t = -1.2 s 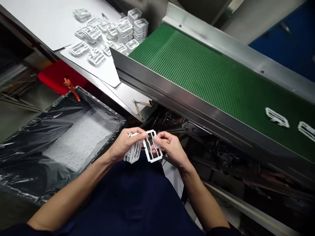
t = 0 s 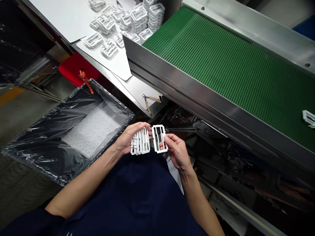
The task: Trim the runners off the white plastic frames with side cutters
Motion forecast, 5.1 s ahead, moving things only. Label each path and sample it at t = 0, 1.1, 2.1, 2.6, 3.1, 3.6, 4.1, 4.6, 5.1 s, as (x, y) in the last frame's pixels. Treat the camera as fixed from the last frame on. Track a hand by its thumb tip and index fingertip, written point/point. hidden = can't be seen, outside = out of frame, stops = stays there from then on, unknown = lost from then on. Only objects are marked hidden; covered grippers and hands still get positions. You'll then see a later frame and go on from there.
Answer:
stack of white plastic frames: (140, 142) (140, 138) (137, 143) (132, 152) (134, 149) (135, 148) (135, 149) (134, 149) (134, 152)
white plastic frame: (159, 138) (153, 133) hidden hidden hidden hidden hidden hidden hidden
white plastic frame: (160, 140) (164, 154) (156, 151) (156, 145) (157, 142) (158, 141) (158, 142) (158, 141) (158, 144)
left hand: (147, 125)/(149, 126) (143, 119)/(147, 121) (142, 126)/(144, 129) (146, 137)/(144, 142) (147, 134)/(144, 140) (148, 135)/(145, 139) (148, 134)/(145, 139) (147, 133)/(144, 138) (148, 136)/(144, 142)
right hand: (166, 137)/(164, 138) (160, 139)/(157, 144) (160, 142)/(157, 143) (165, 137)/(157, 138) (168, 135)/(158, 137) (168, 134)/(157, 136) (168, 134)/(158, 136) (167, 135)/(158, 136) (165, 134)/(157, 137)

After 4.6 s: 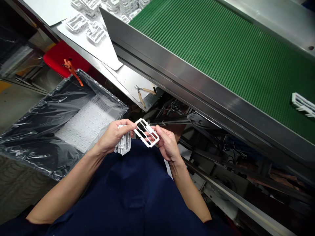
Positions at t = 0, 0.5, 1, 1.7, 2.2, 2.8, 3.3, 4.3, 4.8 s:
stack of white plastic frames: (123, 142) (122, 145) (121, 144) (122, 145) (122, 143) (118, 140) (115, 137) (114, 134) (124, 139)
white plastic frame: (147, 132) (147, 135) (146, 135) (147, 136) (146, 136) (144, 137) (132, 153) (125, 150) (133, 156)
side cutters with tan handles: (143, 94) (143, 94) (143, 94) (143, 94) (143, 94) (143, 94) (143, 94) (150, 132) (152, 142)
left hand: (137, 125)/(135, 131) (137, 128)/(134, 135) (136, 127)/(133, 133) (137, 128)/(133, 135) (135, 121)/(134, 131) (138, 124)/(136, 128) (129, 137)/(130, 141) (128, 135)/(128, 139) (136, 141)/(135, 145)
right hand: (157, 126)/(148, 128) (156, 126)/(147, 129) (154, 125)/(146, 128) (157, 123)/(147, 129) (152, 130)/(148, 130) (149, 132)/(146, 131) (134, 144)/(129, 144) (159, 135)/(150, 130) (165, 146)/(155, 138)

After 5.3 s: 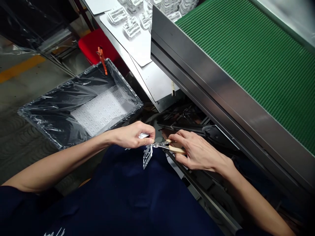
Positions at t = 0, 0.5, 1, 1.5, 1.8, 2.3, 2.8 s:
stack of white plastic frames: (142, 137) (141, 138) (146, 143) (134, 147) (133, 148) (132, 147) (133, 137)
white plastic frame: (148, 156) (147, 155) (150, 152) (141, 146) (140, 149) (140, 148) (140, 136)
side cutters with tan handles: (168, 146) (169, 145) (168, 131) (168, 143) (167, 144) (164, 142) (163, 132)
left hand: (154, 142)/(151, 145) (157, 141)/(152, 143) (159, 149)/(160, 144) (146, 134)/(155, 132) (146, 137)/(154, 135) (146, 141)/(153, 134) (144, 144)/(148, 128)
right hand: (179, 152)/(169, 142) (176, 149)/(171, 145) (163, 138)/(166, 136) (167, 147)/(168, 139) (165, 148)/(165, 140) (162, 146)/(162, 141) (160, 136)/(163, 133)

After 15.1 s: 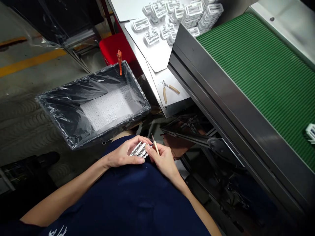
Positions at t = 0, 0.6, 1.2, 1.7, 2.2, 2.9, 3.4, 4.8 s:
stack of white plastic frames: (139, 151) (137, 146) (135, 145) (133, 144) (132, 145) (135, 147) (140, 150) (142, 152)
small trimming knife: (156, 146) (156, 138) (155, 136) (153, 135) (152, 135) (153, 137) (152, 146) (151, 155)
left hand: (144, 161)/(150, 145) (140, 151)/(145, 141) (137, 146)/(143, 138) (135, 140)/(142, 135) (133, 138)/(140, 135) (141, 150)/(141, 142) (147, 155)/(147, 144) (148, 154)/(149, 146)
right hand: (147, 147)/(151, 157) (146, 140)/(148, 144) (146, 136)/(146, 140) (144, 134)/(145, 138) (144, 133)/(144, 140) (142, 139)/(143, 142) (155, 150)/(150, 151) (153, 159)/(154, 167)

